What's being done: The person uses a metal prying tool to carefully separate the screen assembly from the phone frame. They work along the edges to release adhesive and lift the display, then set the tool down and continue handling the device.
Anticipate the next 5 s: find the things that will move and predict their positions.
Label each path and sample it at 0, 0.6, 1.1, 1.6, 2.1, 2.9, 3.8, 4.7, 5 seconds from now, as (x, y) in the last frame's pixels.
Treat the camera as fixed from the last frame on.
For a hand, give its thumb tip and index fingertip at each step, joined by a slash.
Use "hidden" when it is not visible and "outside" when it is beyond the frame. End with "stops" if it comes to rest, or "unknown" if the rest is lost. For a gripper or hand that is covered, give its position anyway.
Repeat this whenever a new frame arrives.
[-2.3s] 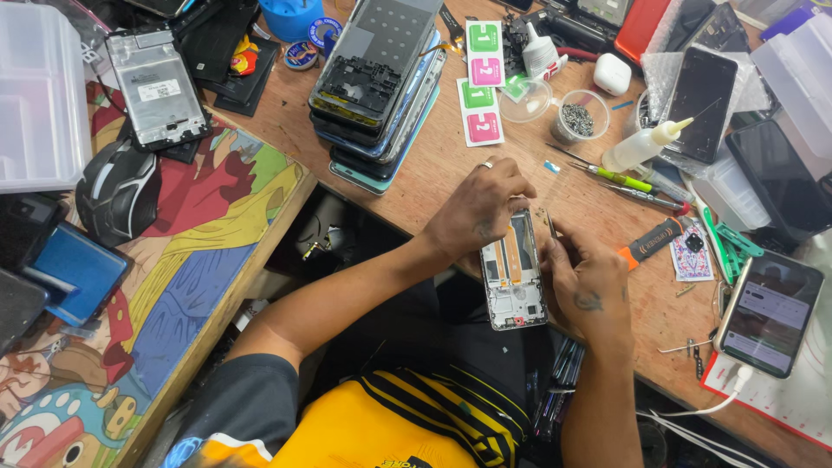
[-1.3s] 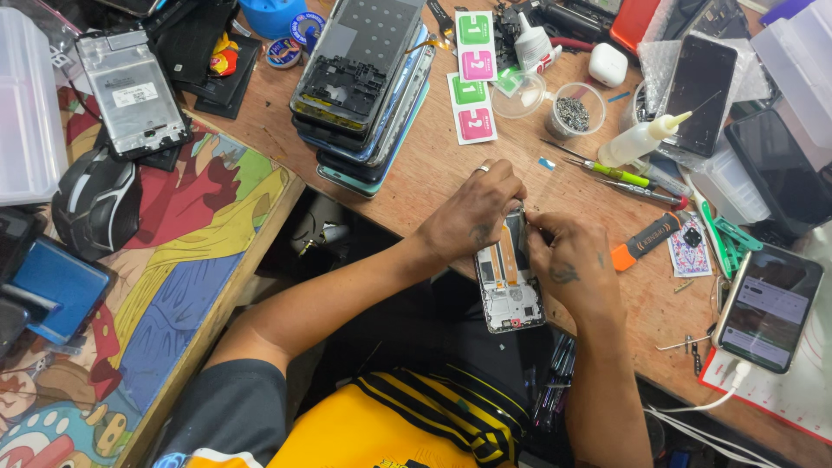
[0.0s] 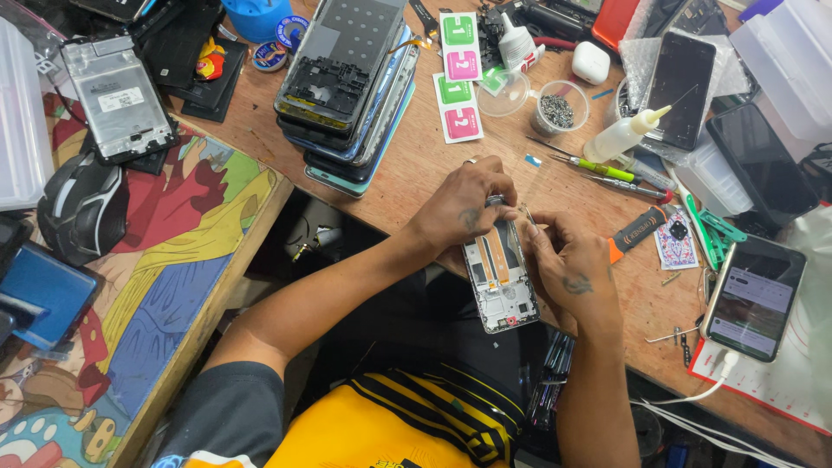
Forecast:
metal tweezers used for prying: (534, 225) (532, 225) (534, 227) (526, 233) (515, 235) (515, 212) (547, 217) (558, 228) (558, 228)
left hand: (516, 215)/(508, 209) (514, 199)/(506, 196) (518, 168)/(505, 170) (507, 171)/(506, 176) (492, 204)/(492, 196) (497, 209)/(495, 195) (500, 205)/(506, 188) (508, 200)/(505, 193) (506, 200)/(505, 193)
right hand: (533, 226)/(535, 218) (526, 231)/(530, 215) (528, 231)/(534, 214) (524, 237)/(525, 217) (514, 239)/(508, 220) (524, 227)/(515, 207) (541, 216)/(541, 201) (789, 228)/(805, 223) (780, 224)/(798, 225)

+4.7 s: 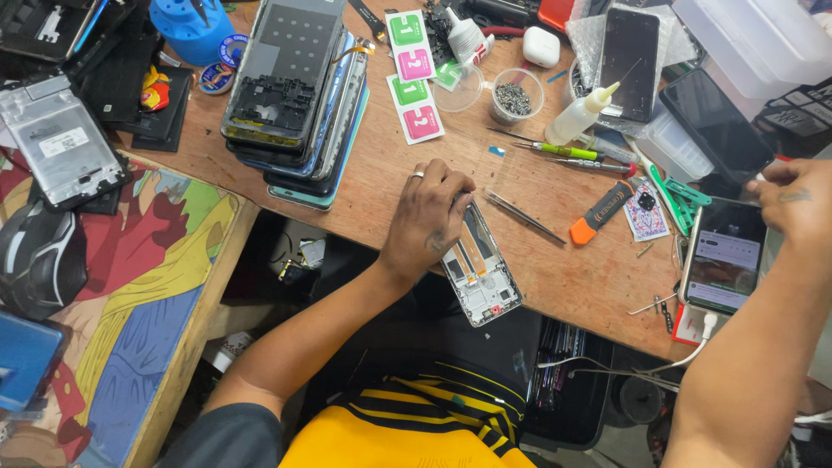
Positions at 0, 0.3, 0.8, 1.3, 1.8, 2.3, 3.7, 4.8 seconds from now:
metal tweezers used for prying: (526, 218) (526, 218) (526, 218) (526, 218) (526, 218) (526, 218) (516, 208) (560, 218)
black-screen phone with blue back: (716, 125) (716, 125) (716, 125) (714, 118) (810, 167) hidden hidden hidden
left hand: (473, 195)/(469, 188) (471, 196)/(470, 189) (468, 196)/(471, 188) (466, 194)/(468, 188) (465, 194)/(467, 188) (457, 196)/(467, 184) (461, 189)/(462, 174) (470, 273)/(460, 241)
right hand: (750, 186)/(764, 179) (742, 183)/(758, 182) (748, 186)/(770, 178) (696, 177)/(753, 134) (750, 219)/(774, 214) (753, 326)/(771, 321) (511, 205)/(516, 199) (548, 221)/(567, 190)

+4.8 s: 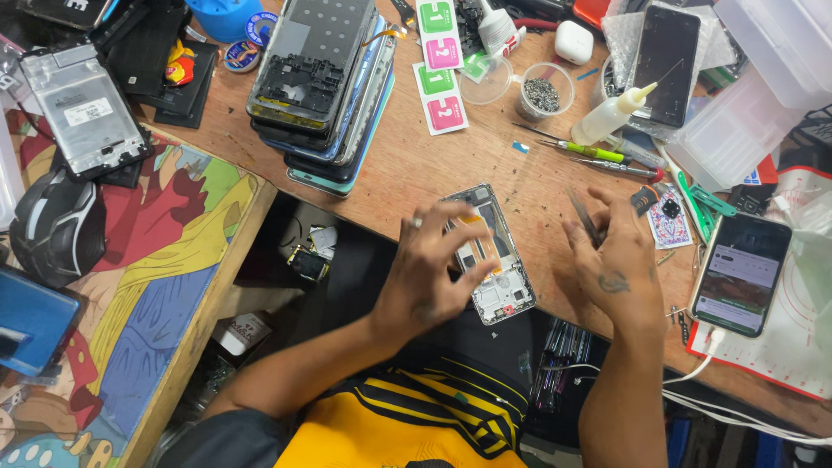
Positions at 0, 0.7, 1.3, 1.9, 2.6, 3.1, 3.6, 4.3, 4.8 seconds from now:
opened phone frame with orange flex cables: (489, 255) (473, 260) (402, 210) (423, 211) (469, 214) (477, 239) stops
metal tweezers used for prying: (585, 218) (598, 210) (598, 210) (598, 210) (588, 203) (521, 227) (512, 235) (503, 229) (512, 230)
left hand: (491, 270)/(483, 237) (458, 305)/(471, 298) (393, 262)/(402, 262) (404, 260)/(418, 250) (452, 243)/(461, 238) (474, 278)/(436, 219) (489, 225)/(487, 172) stops
right hand: (571, 221)/(593, 190) (518, 235)/(558, 189) (449, 292)/(434, 263) (490, 270)/(474, 251) (578, 212)/(596, 190) (515, 231)/(519, 211) (507, 244)/(506, 215) (506, 239)/(499, 213) (512, 240)/(509, 211)

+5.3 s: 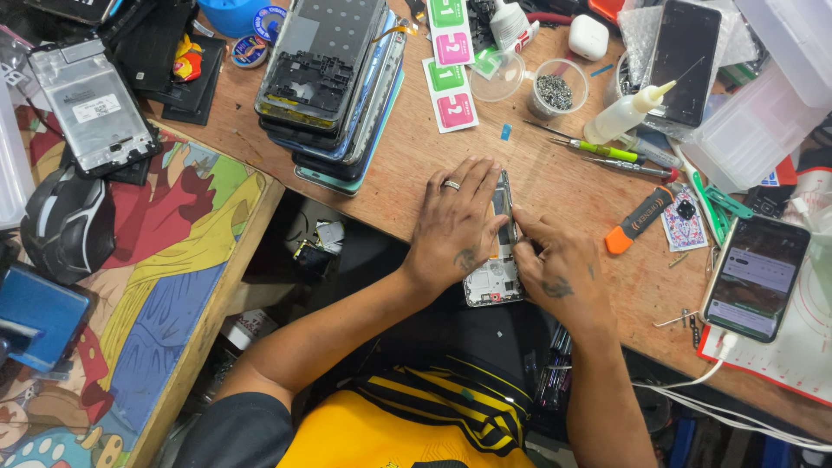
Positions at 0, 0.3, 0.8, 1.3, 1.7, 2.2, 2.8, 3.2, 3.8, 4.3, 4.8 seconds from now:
metal tweezers used for prying: (520, 229) (517, 228) (520, 230) (518, 221) (523, 231) (518, 225) (515, 216) (518, 222) (515, 213) (521, 220) (518, 210)
right hand: (523, 240)/(515, 207) (521, 238)/(512, 208) (522, 240)/(516, 206) (519, 232)/(515, 199) (523, 240)/(520, 205) (520, 236)/(517, 203) (518, 227)/(515, 194) (519, 233)/(514, 197) (514, 220)/(513, 190) (522, 229)/(518, 199) (515, 217)/(513, 192)

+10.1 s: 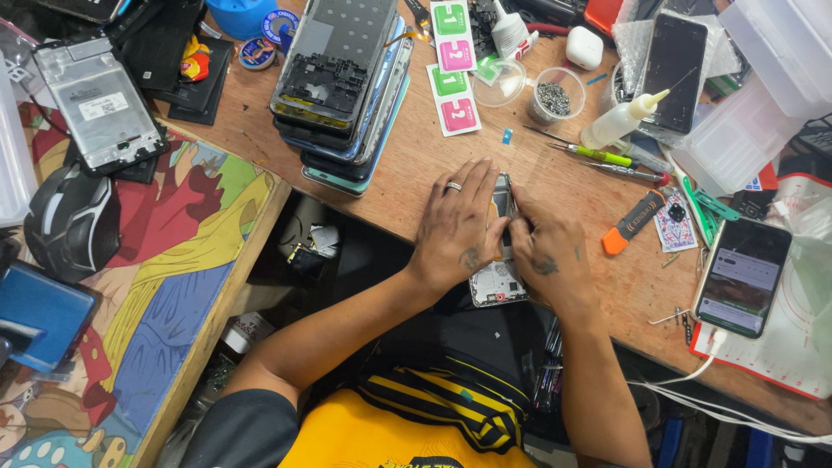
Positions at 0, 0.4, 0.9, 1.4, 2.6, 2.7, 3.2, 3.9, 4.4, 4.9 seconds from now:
metal tweezers used for prying: (520, 211) (519, 209) (521, 200) (540, 198) (558, 207) (567, 211) (549, 196) (556, 208) (556, 212) (566, 214)
left hand: (503, 223)/(492, 164) (504, 224)/(492, 164) (506, 225)/(494, 167) (504, 229)/(505, 167) (524, 192)/(522, 185) (512, 181)/(505, 172) (487, 165)/(465, 149) (482, 190)/(502, 164) (523, 239)/(515, 172) (528, 236)/(519, 173)
right hand: (518, 218)/(515, 186) (519, 217)/(516, 190) (526, 209)/(514, 180) (543, 207)/(528, 180) (550, 212)/(550, 194) (559, 215)/(559, 196) (543, 200)/(547, 184) (552, 210)/(542, 189) (553, 215)/(546, 193) (562, 216)/(562, 196)

